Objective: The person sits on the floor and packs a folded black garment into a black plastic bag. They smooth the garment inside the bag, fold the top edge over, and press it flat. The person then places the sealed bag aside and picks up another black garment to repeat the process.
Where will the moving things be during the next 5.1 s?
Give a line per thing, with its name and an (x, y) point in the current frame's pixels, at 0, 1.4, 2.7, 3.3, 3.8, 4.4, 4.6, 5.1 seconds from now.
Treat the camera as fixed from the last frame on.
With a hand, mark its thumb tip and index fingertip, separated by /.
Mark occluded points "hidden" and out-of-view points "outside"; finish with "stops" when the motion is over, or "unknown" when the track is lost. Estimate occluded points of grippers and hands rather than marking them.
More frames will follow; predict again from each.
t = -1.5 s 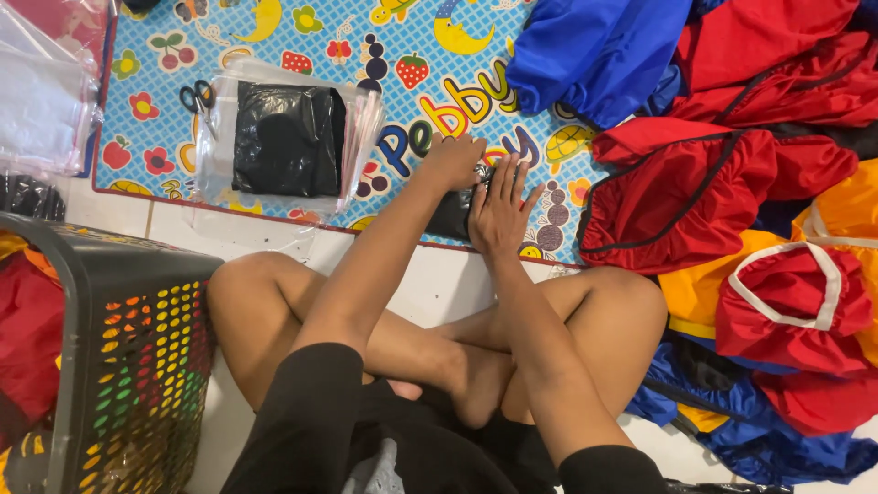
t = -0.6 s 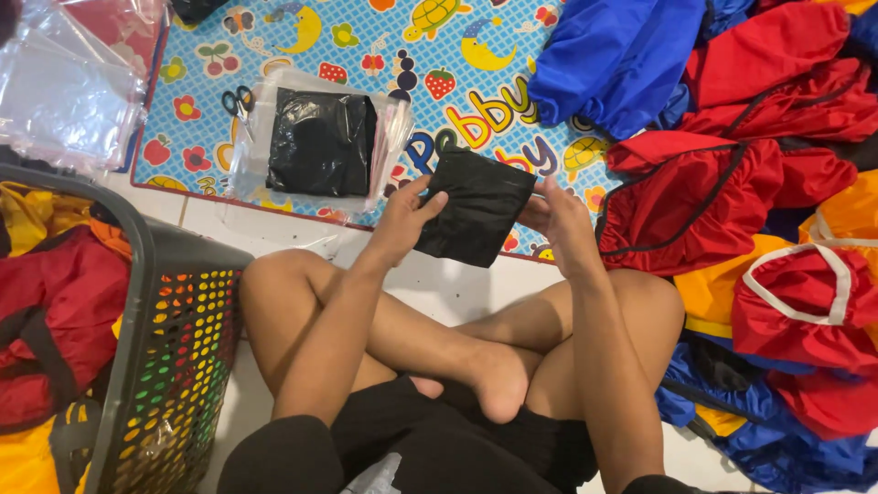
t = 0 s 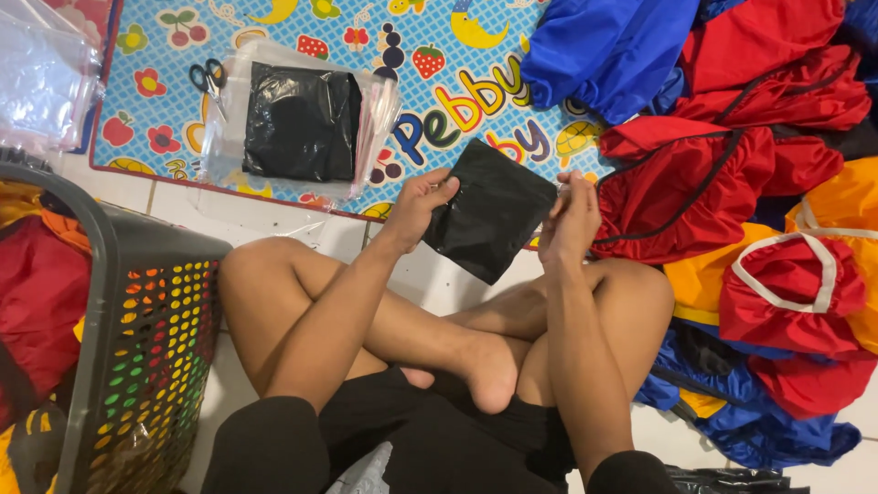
black plastic packet with folded garment: (490, 210) (455, 153) (460, 145) (467, 147) (488, 183) (475, 174) (474, 162) (503, 186)
left hand: (461, 176)/(471, 173) (420, 154)/(430, 156) (425, 151)/(439, 146) (422, 153)/(438, 149) (441, 167)/(445, 167) (411, 145)/(440, 163) (448, 169)/(447, 151) (474, 193)/(477, 174)
right hand: (580, 174)/(564, 179) (521, 166)/(507, 184) (484, 193)/(481, 199) (501, 188)/(500, 196) (500, 189)/(509, 169) (514, 190)/(488, 192) (536, 186)/(499, 174) (570, 161)/(556, 171)

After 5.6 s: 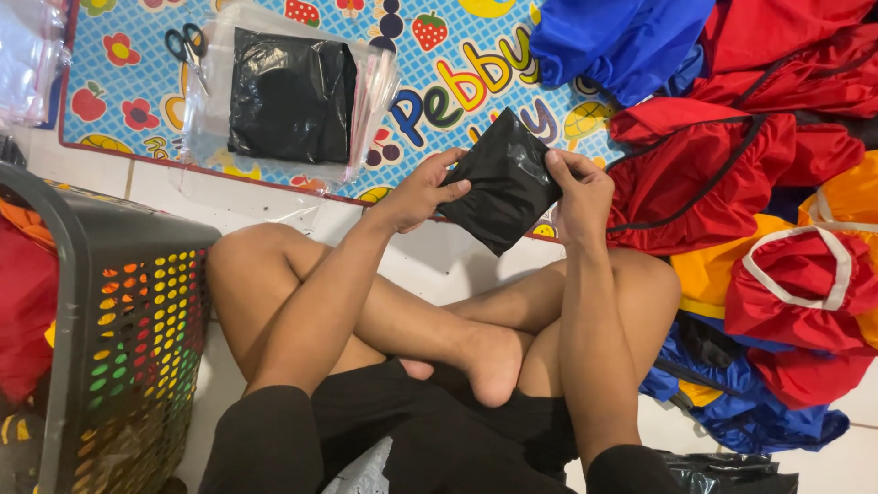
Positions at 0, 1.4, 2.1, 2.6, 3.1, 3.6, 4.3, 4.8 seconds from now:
black plastic packet with folded garment: (501, 181) (456, 114) (465, 111) (502, 157) (510, 167) (507, 160) (501, 174) (514, 212)
left hand: (478, 180)/(485, 162) (423, 134)/(422, 126) (432, 130)/(431, 120) (467, 167)/(470, 145) (481, 177)/(489, 164) (480, 179)/(483, 152) (480, 163)/(472, 132) (507, 199)/(514, 188)
right hand: (551, 149)/(551, 149) (539, 162)/(531, 182) (532, 154)/(528, 162) (588, 139)/(552, 139) (582, 144)/(563, 150) (573, 150)/(543, 182) (539, 150)/(535, 156) (570, 171)/(562, 178)

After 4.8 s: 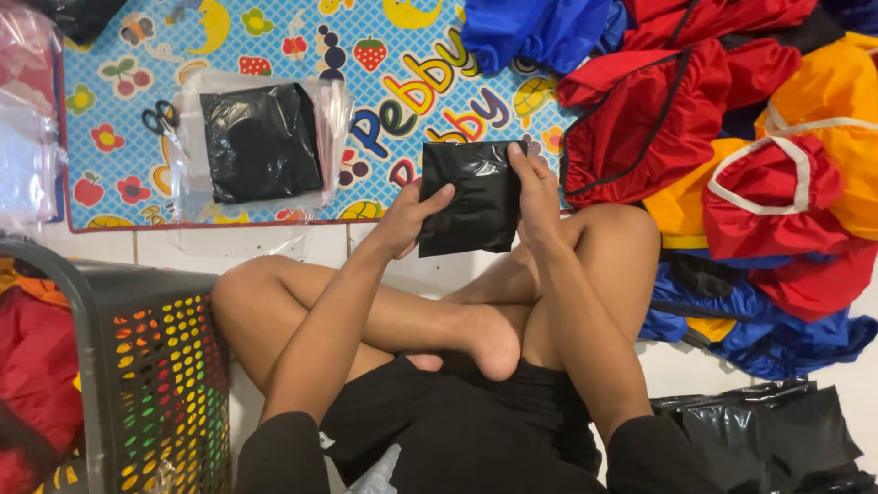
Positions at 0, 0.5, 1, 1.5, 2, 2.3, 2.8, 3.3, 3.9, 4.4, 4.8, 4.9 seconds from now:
black plastic packet with folded garment: (471, 196) (649, 242) outside (787, 481) outside (807, 491) (799, 489) (798, 486) (789, 493) outside (773, 460) (773, 460)
left hand: (456, 184)/(464, 174) (611, 206)/(616, 206) (835, 451)/(817, 430) (790, 437)/(759, 410) (765, 453)/(744, 426) (782, 430)/(752, 410) (756, 427)/(747, 404) (778, 441)/(784, 426) (764, 447)/(763, 418) (786, 451)/(780, 412) (755, 388)/(762, 379) (771, 352)/(787, 361)
right hand: (514, 147)/(509, 156) (696, 213)/(688, 214) (856, 457)/(818, 453) outside outside (791, 468)/(820, 489) (792, 478)/(829, 489) (741, 448)/(780, 452) outside outside outside (858, 463)/(853, 441)

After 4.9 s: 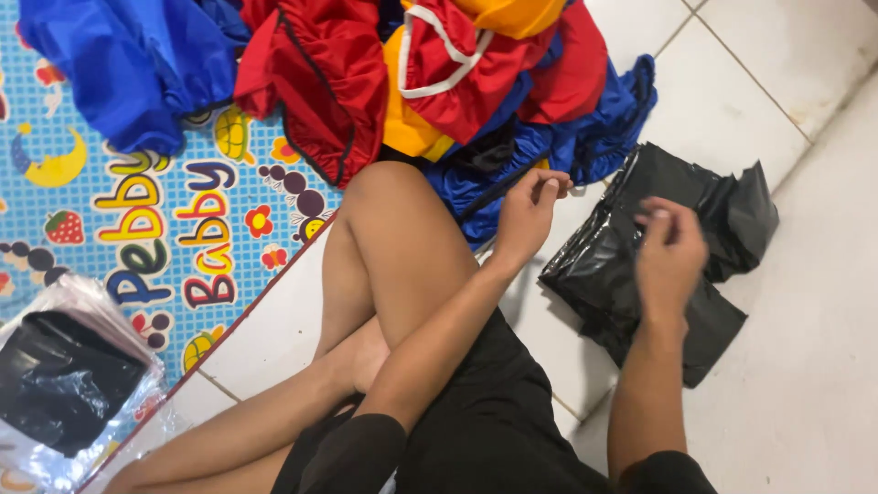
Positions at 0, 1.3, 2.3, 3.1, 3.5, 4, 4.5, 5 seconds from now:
black fabric garment: (487, 151) (96, 269) (240, 238) (248, 271) (220, 311) (227, 321) (141, 264) (191, 234)
left hand: (554, 182)/(568, 178) outside (170, 343)/(166, 328) (67, 453)/(11, 436) (23, 421)/(7, 444) (32, 479)/outside outside (166, 329)/(170, 315)
right hand: (662, 215)/(649, 201) (174, 254)/(161, 218) (208, 204)/(197, 170) (292, 113)/(321, 124) (174, 213)/(185, 190) (301, 208)/(283, 206) (291, 101)/(253, 94) (240, 241)/(221, 235)

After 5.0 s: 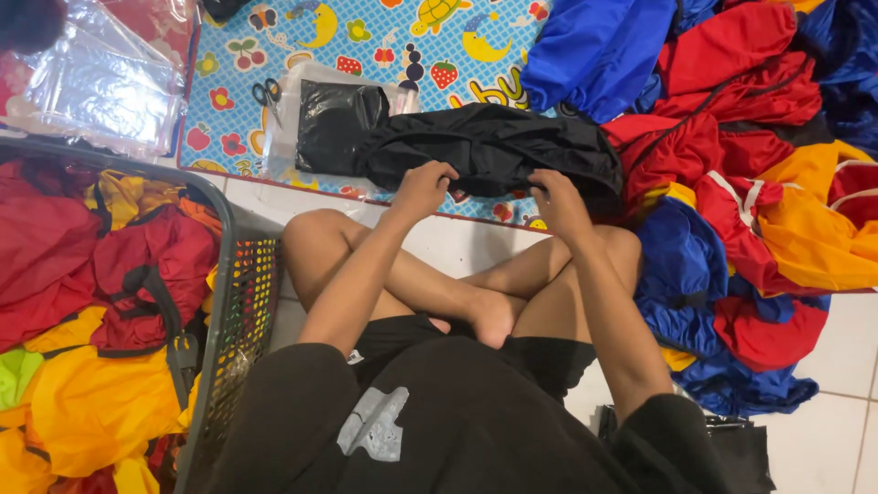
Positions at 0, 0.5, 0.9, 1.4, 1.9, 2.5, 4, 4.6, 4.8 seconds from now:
black fabric garment: (491, 148) (507, 199) (505, 272) (524, 373) (574, 408) (567, 191) (475, 176) (482, 206) (495, 224)
left hand: (446, 180)/(456, 177) (498, 179)/(502, 174) (497, 252)/(514, 247) (493, 339)/(493, 329) (425, 402)/(405, 396) (374, 207)/(345, 236) (400, 160)/(402, 182) (426, 211)/(446, 200) (456, 240)/(469, 240)
right hand: (532, 190)/(529, 177) (521, 198)/(517, 186) (539, 255)/(535, 252) (578, 337)/(582, 340) (765, 299)/(773, 320) (686, 218)/(705, 234) (432, 189)/(424, 181) (518, 249)/(509, 251) (527, 247)/(518, 245)

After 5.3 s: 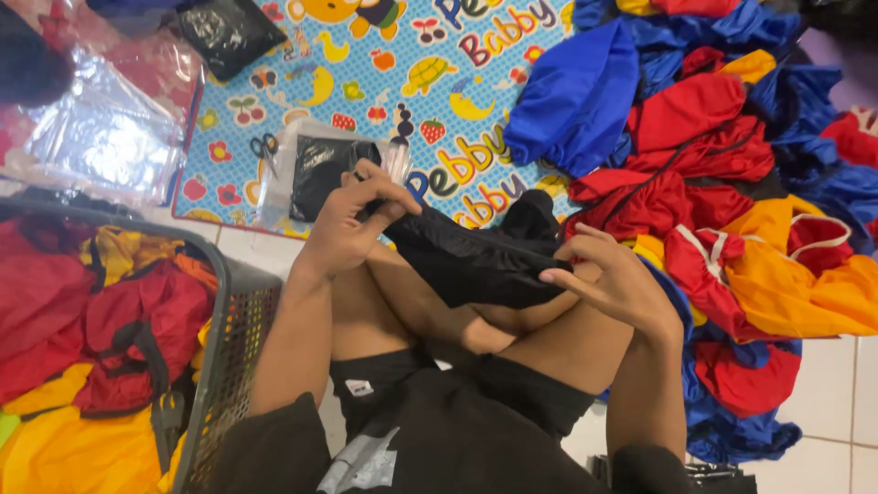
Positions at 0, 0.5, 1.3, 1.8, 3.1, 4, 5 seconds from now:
black fabric garment: (483, 258) (502, 242) (467, 276) (496, 292) (493, 288) (501, 310) (500, 294)
left hand: (407, 200)/(420, 206) (390, 157)/(399, 162) (457, 243)/(470, 231) (501, 254)/(504, 247) (505, 245)/(510, 243) (496, 292)/(498, 281) (465, 243)/(459, 255)
right hand: (547, 274)/(556, 262) (601, 225)/(589, 237) (527, 257)/(518, 260) (528, 261)/(529, 251) (547, 265)/(544, 263) (560, 285)/(556, 290) (601, 290)/(601, 303)

